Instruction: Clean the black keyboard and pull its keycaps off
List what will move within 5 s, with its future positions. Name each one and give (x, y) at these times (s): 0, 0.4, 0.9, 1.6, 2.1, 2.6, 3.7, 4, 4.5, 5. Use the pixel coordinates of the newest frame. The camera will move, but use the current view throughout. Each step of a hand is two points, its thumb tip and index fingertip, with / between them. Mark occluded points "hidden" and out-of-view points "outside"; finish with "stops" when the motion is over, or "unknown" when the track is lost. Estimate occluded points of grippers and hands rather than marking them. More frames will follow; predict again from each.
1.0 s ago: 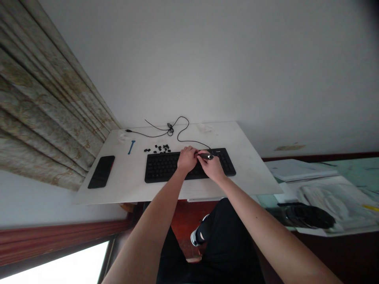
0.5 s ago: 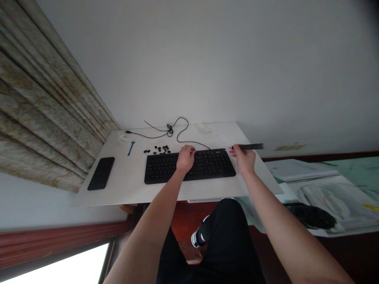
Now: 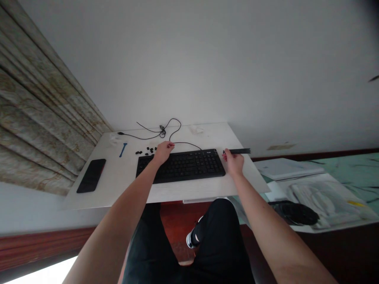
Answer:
black keycap puller with brush: (237, 151) (235, 151) (236, 150) (197, 142) (197, 148) (213, 150) (239, 150) (240, 151) (216, 140) (201, 143)
left hand: (173, 147)/(174, 147) (166, 147)/(170, 146) (184, 154)/(189, 152) (189, 157)/(190, 150) (192, 156)/(191, 154) (191, 156)/(192, 154) (168, 150)/(171, 146) (190, 154)/(194, 151) (186, 156)/(191, 150) (186, 156)/(190, 151)
right hand: (225, 149)/(224, 154) (224, 149)/(223, 154) (225, 148)/(225, 151) (192, 148)/(194, 152) (191, 153)/(190, 154) (202, 149)/(203, 149) (228, 149)/(227, 152) (228, 149)/(227, 152) (204, 144)/(206, 147) (196, 149)/(198, 152)

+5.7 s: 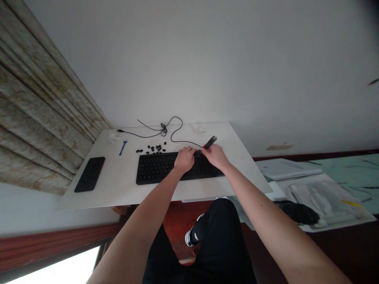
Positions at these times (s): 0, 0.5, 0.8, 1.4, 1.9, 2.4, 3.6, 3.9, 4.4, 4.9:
black keycap puller with brush: (208, 144) (207, 149) (209, 153) (245, 152) (241, 151) (246, 150) (211, 149) (216, 146) (207, 140) (210, 152)
left hand: (192, 156)/(198, 152) (198, 155)/(198, 154) (198, 155)/(197, 156) (195, 153)/(196, 153) (174, 147)/(173, 147) (193, 153)/(196, 152) (202, 158)/(200, 152) (198, 155)/(199, 153) (204, 156)/(200, 153) (201, 156)/(200, 154)
right hand: (201, 150)/(201, 152) (200, 153)/(198, 152) (202, 154)/(200, 153) (233, 149)/(232, 152) (231, 149)/(229, 153) (234, 147)/(234, 151) (204, 153)/(202, 153) (206, 150)/(206, 151) (201, 147)/(203, 150) (203, 155)/(201, 154)

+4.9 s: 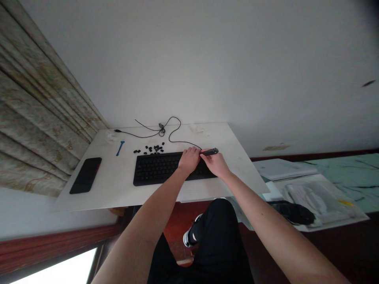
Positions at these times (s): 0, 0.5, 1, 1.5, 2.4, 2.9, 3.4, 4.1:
black keycap puller with brush: (209, 152) (210, 140) (204, 141) (207, 149) (237, 151) (237, 151) (236, 149) (150, 144)
black keycap: hidden hidden hidden hidden (185, 146) (138, 151) (134, 149) (134, 149)
left hand: (200, 156)/(199, 155) (199, 154)/(199, 152) (198, 154)/(197, 154) (200, 154)/(199, 153) (186, 146)/(188, 144) (138, 153)/(140, 150) (130, 164)/(134, 160) (134, 166)/(136, 157)
right hand: (201, 155)/(200, 154) (201, 147)/(203, 149) (199, 149)/(201, 152) (202, 153)/(200, 153) (227, 149)/(224, 154) (224, 149)/(223, 154) (224, 148)/(225, 150) (140, 153)/(144, 157)

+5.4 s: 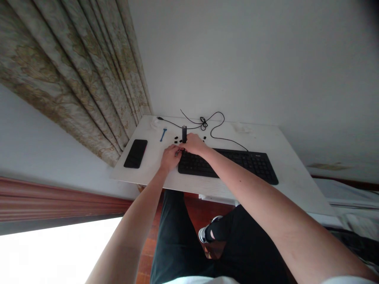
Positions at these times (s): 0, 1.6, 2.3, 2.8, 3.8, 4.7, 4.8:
black keycap puller with brush: (184, 136) (188, 136) (188, 138) (188, 137) (188, 135) (183, 151) (184, 154)

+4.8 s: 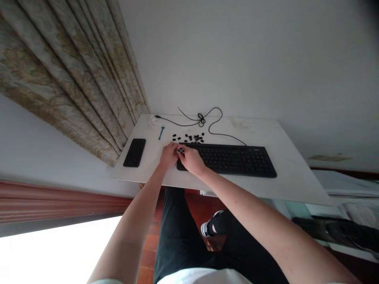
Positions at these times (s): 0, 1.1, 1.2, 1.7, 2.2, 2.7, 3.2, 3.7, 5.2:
black keycap puller with brush: (182, 151) (297, 153) (296, 154) (296, 154) (244, 143) (195, 133) (194, 134) (187, 135) (305, 147)
left hand: (177, 152)/(182, 150) (174, 144)/(177, 143) (176, 142)/(178, 141) (178, 148)/(183, 144) (180, 150)/(185, 146) (182, 151)/(186, 145) (182, 149)/(185, 149) stops
right hand: (179, 152)/(176, 151) (279, 149)/(277, 153) stops

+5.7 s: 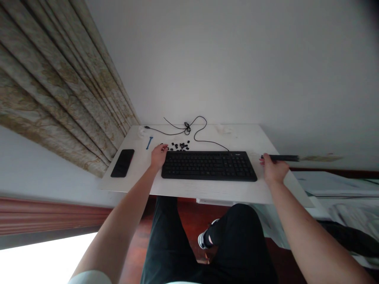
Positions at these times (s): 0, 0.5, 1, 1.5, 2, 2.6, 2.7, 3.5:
black keycap puller with brush: (281, 158) (283, 159) (200, 144) (179, 142) (175, 142) (178, 145) (178, 149) (179, 158)
left hand: (166, 149)/(168, 146) (170, 158)/(174, 157) (171, 158)/(175, 156) stops
right hand: (264, 155)/(262, 159) (266, 154)/(266, 158) (188, 148)/(190, 153) (172, 150)/(175, 155) (171, 151)/(174, 153) (173, 153)/(174, 156) (173, 154)/(174, 155) (173, 159)/(171, 158)

